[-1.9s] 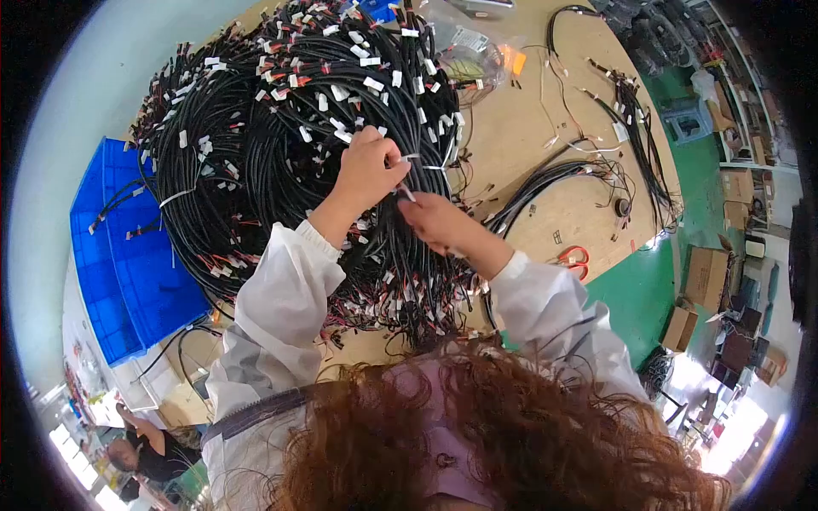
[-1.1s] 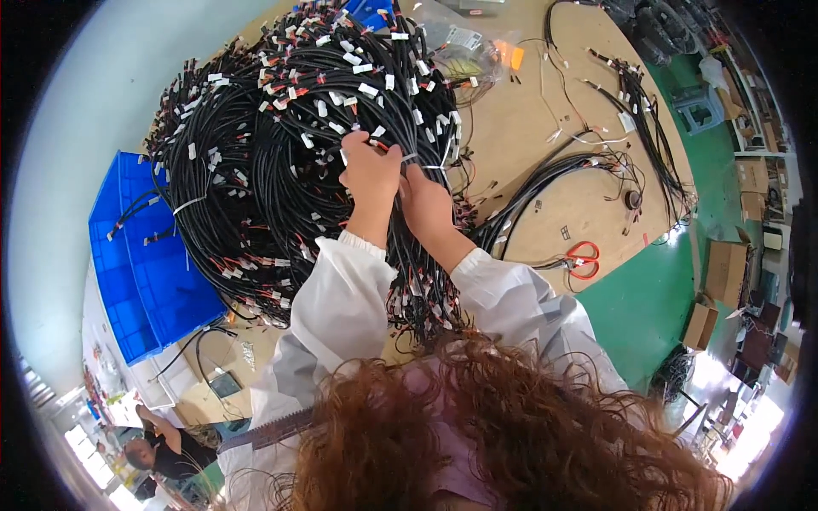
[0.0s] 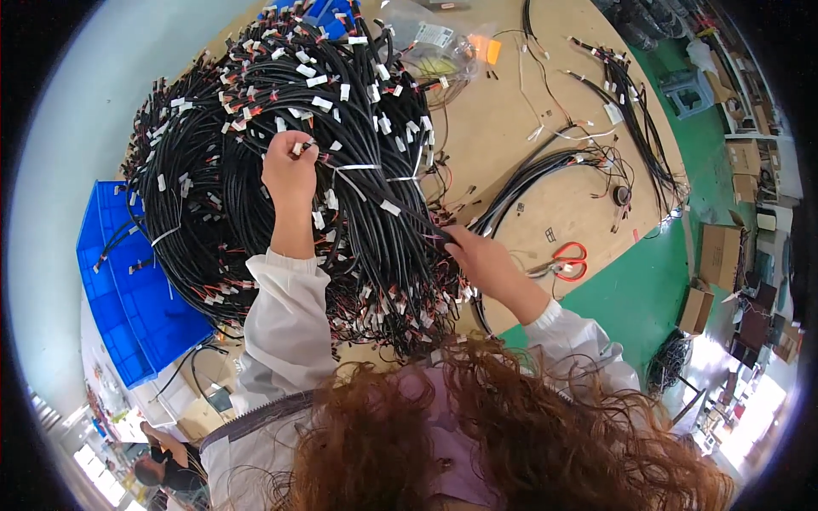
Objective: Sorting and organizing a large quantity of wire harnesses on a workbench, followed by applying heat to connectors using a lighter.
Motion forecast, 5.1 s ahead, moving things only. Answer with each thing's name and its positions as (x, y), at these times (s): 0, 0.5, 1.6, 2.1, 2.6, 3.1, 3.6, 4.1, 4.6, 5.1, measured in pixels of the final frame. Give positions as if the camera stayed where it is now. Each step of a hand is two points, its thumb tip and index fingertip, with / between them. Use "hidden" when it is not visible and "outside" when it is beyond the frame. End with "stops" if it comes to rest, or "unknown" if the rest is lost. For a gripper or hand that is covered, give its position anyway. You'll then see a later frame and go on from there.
large zip-tied black harness bundle: (367, 185) (363, 188) (368, 183) (317, 269) outside (194, 236) (197, 184) (173, 211) (156, 216) (149, 194)
single black cable with white connector: (377, 201) (315, 150) hidden hidden hidden hidden hidden hidden hidden hidden
large curved black harness bundle: hidden hidden hidden (227, 222) (227, 222) (227, 222) (227, 222) (227, 222) (227, 222) (239, 149)
left hand: (310, 150)/(303, 141) (250, 88)/(245, 81) (362, 183)/(347, 172) (321, 273)/(281, 229) (386, 432)/(360, 348) (284, 343)/(288, 292) (183, 204)/(152, 181) (155, 223)/(141, 202) (153, 214)/(135, 201) (255, 153)/(229, 141)
right hand: (448, 247)/(448, 233) (369, 191)/(369, 156) (387, 140)/(363, 148) (300, 227)/(229, 271) unknown

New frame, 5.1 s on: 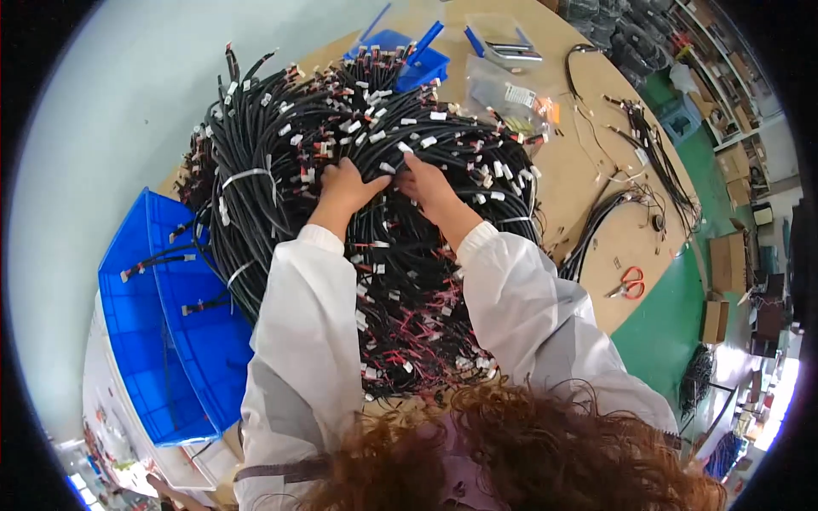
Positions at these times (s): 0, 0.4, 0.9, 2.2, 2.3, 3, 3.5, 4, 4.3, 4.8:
large curved black harness bundle: (373, 172) (367, 160) (336, 168) (567, 201) (567, 201) (567, 201) (567, 201) hidden hidden hidden
large zip-tied black harness bundle: (515, 224) hidden hidden (518, 244) (535, 235) (506, 243) (484, 268) hidden hidden hidden
clear plastic bag with label: (507, 98) (507, 98) (507, 98) (507, 98) (507, 98) (507, 98) (507, 98) (507, 98) (488, 147) (563, 79)
left hand: (383, 181)/(343, 167) (382, 191)/(340, 156) (348, 179)/(311, 143) (509, 270)/(491, 245) (516, 258)/(491, 238) (497, 225)/(487, 219) (424, 246)/(443, 242) unknown
right hand: (406, 154)/(395, 166) (380, 131)/(386, 145) (338, 164)/(346, 153) (545, 237)/(538, 234) (533, 222)/(525, 223) (530, 189)/(485, 204) (506, 207)/(476, 239) (531, 204)/(509, 227) (485, 165)/(472, 175) (560, 63)/(556, 64)

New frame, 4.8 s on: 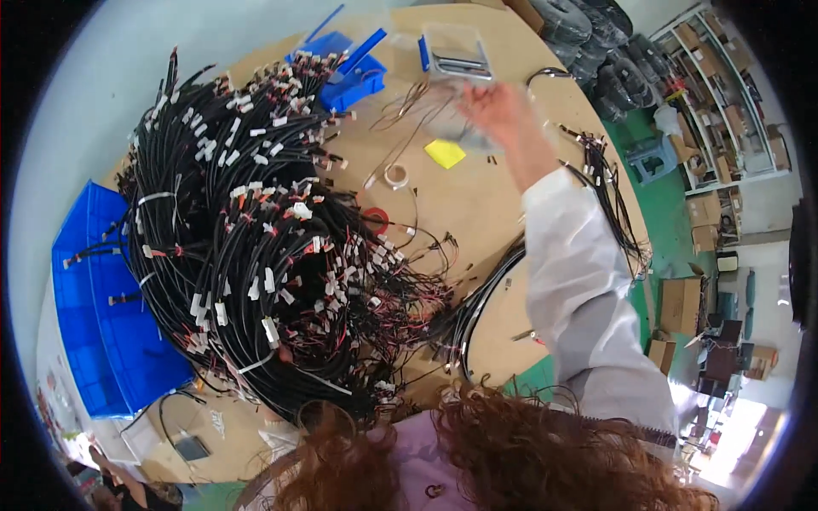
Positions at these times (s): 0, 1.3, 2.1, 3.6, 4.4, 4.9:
large zip-tied black harness bundle: hidden (427, 327) (631, 431) (200, 233) (198, 214) (198, 214)
clear plastic bag with label: (492, 102) (454, 60) stops
small bunch of black cables: (486, 287) (486, 287) (486, 287) (486, 287) (486, 287) (515, 278)
right hand: (490, 84)/(484, 86) (487, 289)/(367, 288) (704, 316)/(685, 318) (176, 202)/(199, 171) (531, 353)/(523, 355) (478, 276)/(470, 265)

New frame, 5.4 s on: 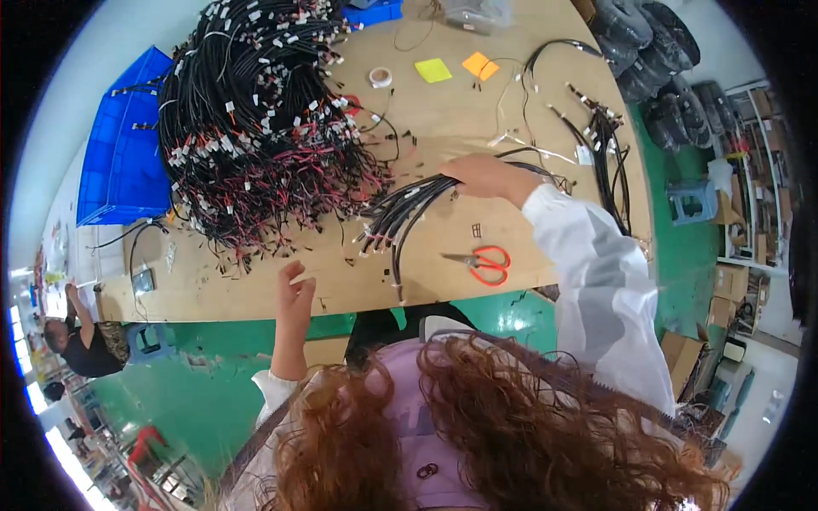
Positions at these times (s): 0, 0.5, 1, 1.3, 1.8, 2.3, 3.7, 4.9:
small bunch of black cables: (460, 176) (494, 119) (492, 143) (481, 126) (464, 148) (463, 134) stops
small bunch of branching black cables: (606, 160) (606, 160) (606, 160) (606, 160) (606, 160) (606, 160) (613, 171) (746, 186)
left hand: (311, 281)/(298, 263) (410, 163)/(398, 130) (355, 122)/(373, 96) (432, 78)/(438, 77) (461, 141)/(470, 138) (493, 192)/(502, 176) (509, 213)/(506, 199) (467, 225)/(457, 212)
right hand: (459, 190)/(447, 176) (520, 133)/(506, 93) (498, 236)/(496, 233) (466, 217)/(468, 233) (431, 182)/(427, 196) (606, 163)/(609, 170) (586, 197)/(611, 178) (738, 198)/(740, 188)

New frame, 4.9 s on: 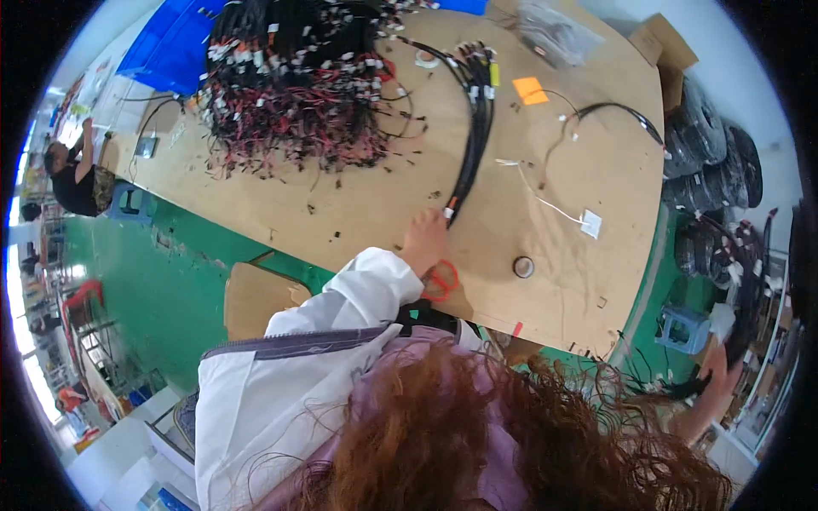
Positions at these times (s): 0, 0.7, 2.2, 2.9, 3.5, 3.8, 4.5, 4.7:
small bunch of branching black cables: (739, 339) (210, 226) (215, 175) stops
orange lighter: hidden hidden (207, 100) (294, 164) (344, 199) (346, 291) (301, 282) (296, 267)
thin wire with terminal connector: hidden hidden hidden hidden hidden hidden (294, 226) (281, 238)
left hand: (439, 232)/(436, 215) (165, 210)/(172, 204) (205, 175)/(212, 182) (253, 218)/(269, 199) (265, 215)/(281, 204) (289, 193)/(296, 180) (286, 216)/(291, 211) (277, 227)/(282, 221)
right hand: (724, 347)/(731, 337) (255, 267)/(257, 222) (212, 104)/(212, 98) (288, 162)/(296, 154) (332, 197)/(338, 193) (342, 274)/(339, 273) (289, 272)/(293, 267) (284, 260)/(293, 255)

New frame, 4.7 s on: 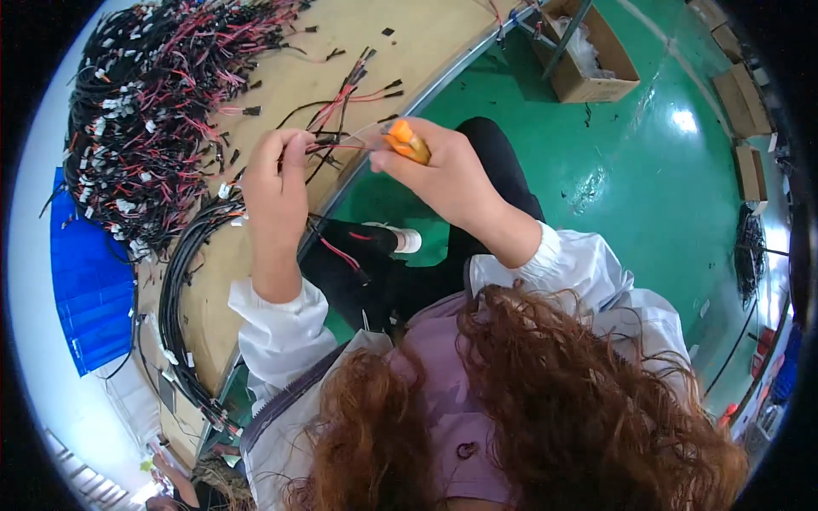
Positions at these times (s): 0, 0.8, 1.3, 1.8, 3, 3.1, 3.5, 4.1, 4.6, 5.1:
orange lighter: (406, 142) (350, 162) (338, 152) (384, 202) (357, 185) (358, 185) (357, 184) (350, 186) (333, 170) (319, 141)
thin wire with terminal connector: (330, 144) (304, 181) (297, 178) (301, 184) (320, 176) (321, 175) (320, 175) (314, 177) (304, 180) (286, 177)
left hand: (300, 136)/(302, 137) (286, 173)/(299, 177) (280, 182)/(296, 191) (291, 183)/(299, 189) (312, 184)/(311, 188) (313, 183)/(312, 187) (310, 180)/(312, 185) (303, 181)/(308, 187) (295, 182)/(302, 190) (284, 184)/(298, 186)
right hand: (377, 157)/(379, 143) (312, 189)/(318, 180) (302, 179)/(315, 179) (369, 176)/(378, 211) (345, 159)/(366, 202) (346, 159)/(365, 203) (345, 156)/(364, 203) (338, 157)/(360, 206) (319, 146)/(330, 185) (282, 166)/(289, 171)

